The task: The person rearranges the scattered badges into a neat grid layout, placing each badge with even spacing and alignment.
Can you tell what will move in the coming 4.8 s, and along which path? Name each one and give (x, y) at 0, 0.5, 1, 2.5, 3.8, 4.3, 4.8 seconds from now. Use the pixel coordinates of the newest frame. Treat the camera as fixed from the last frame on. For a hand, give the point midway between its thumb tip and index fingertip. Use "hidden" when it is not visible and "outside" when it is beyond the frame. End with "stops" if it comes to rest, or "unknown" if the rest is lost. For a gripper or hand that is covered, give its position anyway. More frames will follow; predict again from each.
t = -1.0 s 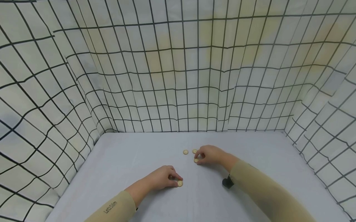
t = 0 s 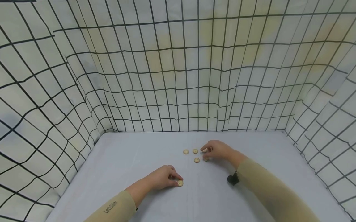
round beige badge: (180, 183) (180, 183) (180, 183) (181, 184) (181, 183) (180, 171) (183, 162)
left hand: (174, 182) (174, 182) (174, 182) (175, 184) (174, 183) (173, 170) (176, 162)

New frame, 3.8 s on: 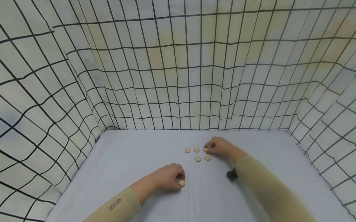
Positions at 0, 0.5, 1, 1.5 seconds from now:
round beige badge: (182, 183) (181, 170) (184, 161) (185, 159)
left hand: (175, 182) (174, 169) (178, 161) (178, 158)

